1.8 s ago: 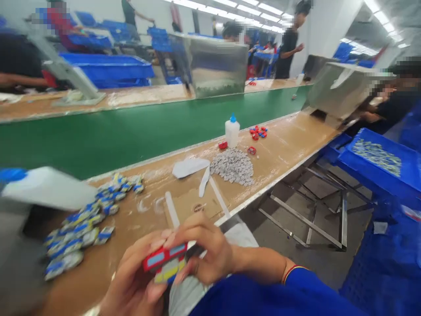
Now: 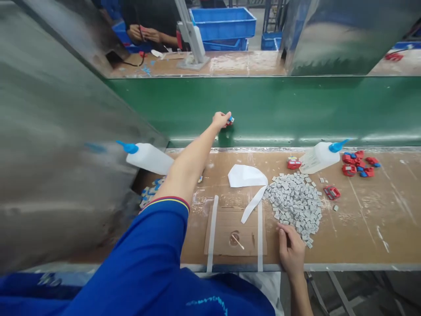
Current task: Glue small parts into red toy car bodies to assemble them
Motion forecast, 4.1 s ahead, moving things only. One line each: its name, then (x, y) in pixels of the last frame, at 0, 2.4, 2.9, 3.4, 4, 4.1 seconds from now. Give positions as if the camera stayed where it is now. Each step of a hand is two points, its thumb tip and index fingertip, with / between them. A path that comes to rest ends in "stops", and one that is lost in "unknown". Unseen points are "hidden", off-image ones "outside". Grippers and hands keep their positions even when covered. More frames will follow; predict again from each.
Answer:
red toy car with blue-yellow-white piece attached: (229, 121) (247, 124) stops
red toy car body: hidden hidden hidden hidden (197, 248) (206, 242)
right hand: (282, 231)/(277, 228) (281, 227)/(283, 222) (280, 230)/(282, 220) (286, 224)/(285, 215) (282, 227)/(281, 221) (283, 227)/(280, 222)

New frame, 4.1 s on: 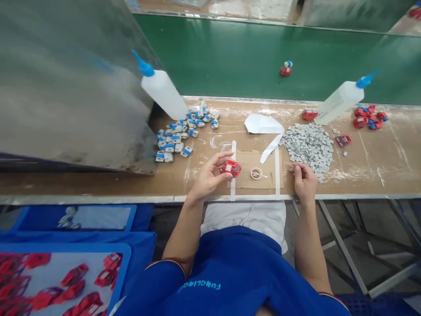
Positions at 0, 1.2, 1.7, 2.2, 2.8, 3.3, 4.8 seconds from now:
red toy car body: (231, 169) (235, 177) (238, 173) (239, 175) (240, 176) (242, 177) (244, 179)
thin glue applicator stick: (261, 175) (260, 171) (260, 173) (260, 171) (263, 171) (262, 169) (250, 177)
left hand: (236, 175)/(234, 155) (226, 173)/(239, 173) (235, 178)/(236, 169) (237, 177)/(239, 168) (238, 176)/(240, 170) (239, 177)/(245, 170) (241, 178)/(248, 173)
right hand: (297, 165)/(292, 166) (264, 171)/(260, 172) (259, 171)/(258, 174) (260, 169)/(259, 175) (269, 166)/(267, 172) (272, 163)/(268, 168) (249, 173)/(247, 180)

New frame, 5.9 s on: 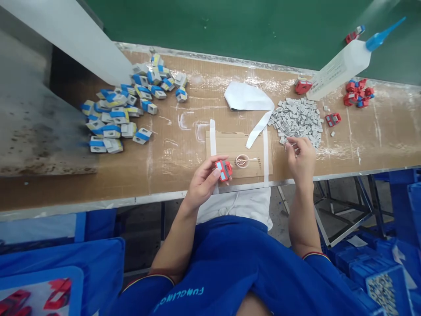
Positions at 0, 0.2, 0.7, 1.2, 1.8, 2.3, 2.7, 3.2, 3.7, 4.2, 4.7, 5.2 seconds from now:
red toy car body: (224, 170) (224, 172) (226, 172) (225, 171) (229, 175) (229, 176) (230, 175) (228, 174) (234, 175) stops
small flat grey part: hidden hidden hidden (268, 145) (259, 174) (237, 176) (236, 177) (233, 175) (239, 176) stops
left hand: (219, 171)/(227, 159) (219, 172)/(228, 160) (221, 174)/(230, 162) (220, 174)/(229, 162) (227, 180)/(231, 164) (230, 181)/(234, 164) (229, 182)/(234, 164) (228, 182)/(231, 164) (233, 186)/(238, 164) (232, 186)/(238, 171) (231, 184)/(238, 166) (232, 183)/(237, 170)
right hand: (285, 143)/(282, 140) (282, 142)/(277, 140) (281, 151)/(276, 152) (271, 147)/(266, 148) (260, 173)/(258, 171) (235, 177)/(238, 175) (235, 176)/(237, 176) (235, 176)/(231, 179) (238, 181)/(240, 183) (237, 182)/(242, 190) stops

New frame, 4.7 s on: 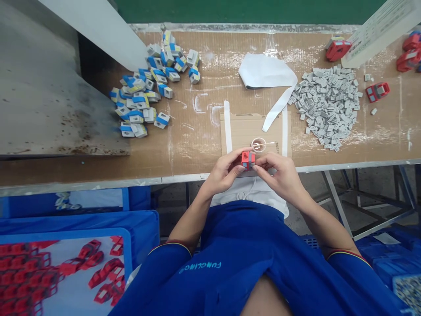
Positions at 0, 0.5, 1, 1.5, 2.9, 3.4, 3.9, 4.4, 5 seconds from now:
red toy car body: (248, 159) (248, 159) (248, 159) (250, 162) (241, 160) (244, 164) (255, 168) (254, 168) (251, 167)
left hand: (246, 168)/(254, 150) (247, 167)/(252, 155) (247, 166)/(253, 153) (248, 169)/(255, 156) (238, 169)/(245, 154) (240, 172)/(245, 152) (245, 174)/(247, 164) (248, 175)/(249, 172) (246, 172)/(247, 170)
right hand: (254, 166)/(254, 171) (254, 167)/(257, 173) (252, 166)/(257, 171) (255, 168)/(256, 173) (247, 170)/(248, 168) (244, 174)/(250, 159) (253, 179)/(254, 160) (252, 179)/(249, 160) (250, 177)/(247, 157)

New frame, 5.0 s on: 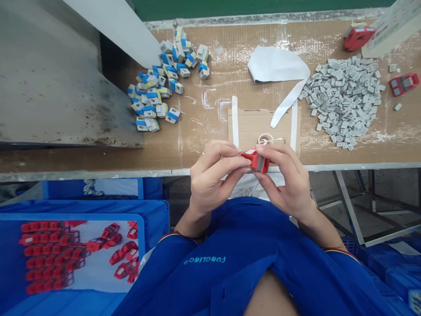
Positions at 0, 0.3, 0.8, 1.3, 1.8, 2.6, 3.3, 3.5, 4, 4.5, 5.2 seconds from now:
thin glue applicator stick: (272, 140) (272, 140) (272, 140) (272, 140) (272, 140) (270, 137) (265, 150) (262, 151) (259, 150) (265, 150) (259, 152)
left hand: (252, 167)/(253, 165) (251, 165)/(251, 166) (255, 168)/(254, 165) (255, 170)/(252, 168) (261, 177)/(259, 156) (258, 167)/(258, 152) (257, 163)/(258, 149) stops
right hand: (256, 172)/(252, 152) (255, 171)/(251, 153) (262, 173)/(260, 154) (261, 175)/(260, 157) (265, 170)/(270, 154) (275, 134)/(272, 137) (269, 149)/(264, 151) (263, 150)/(259, 153) (260, 148)/(256, 152) (268, 148)/(262, 152) (261, 150)/(256, 156)

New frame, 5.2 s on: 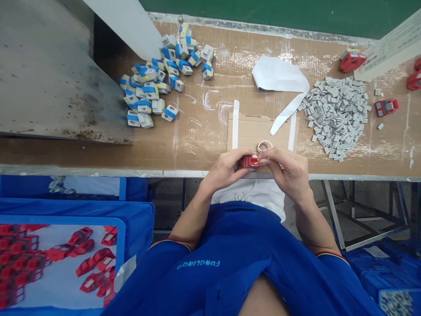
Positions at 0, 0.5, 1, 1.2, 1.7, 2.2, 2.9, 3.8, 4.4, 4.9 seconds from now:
red toy car body: (250, 162) (250, 161) (201, 168) (166, 171) (167, 166) (205, 170) (220, 160) (228, 154) (239, 149) (243, 160)
thin glue applicator stick: (261, 160) (274, 148) (266, 149) (263, 149) hidden hidden hidden hidden hidden hidden
blue-yellow-white toy piece: (170, 113) (170, 113) (170, 113) (168, 114) (184, 132) (227, 160) (236, 162) (237, 160) (244, 164) (244, 181)
left hand: (254, 169)/(256, 157) (250, 168)/(254, 155) (208, 178)/(204, 160) (174, 179)/(168, 164) (157, 176)/(175, 152) (194, 181)/(210, 154) (225, 175)/(225, 147) (231, 162)/(238, 139) (251, 183)/(246, 147) (250, 195)/(251, 152)
right hand: (262, 158)/(256, 163) (280, 149)/(275, 149) (226, 146)/(217, 133) (175, 119)/(169, 107) (176, 144)/(177, 122) (225, 171)/(226, 149) (234, 164)/(230, 151) (228, 163)/(232, 153) (241, 166)/(238, 134) (243, 192)/(245, 147)

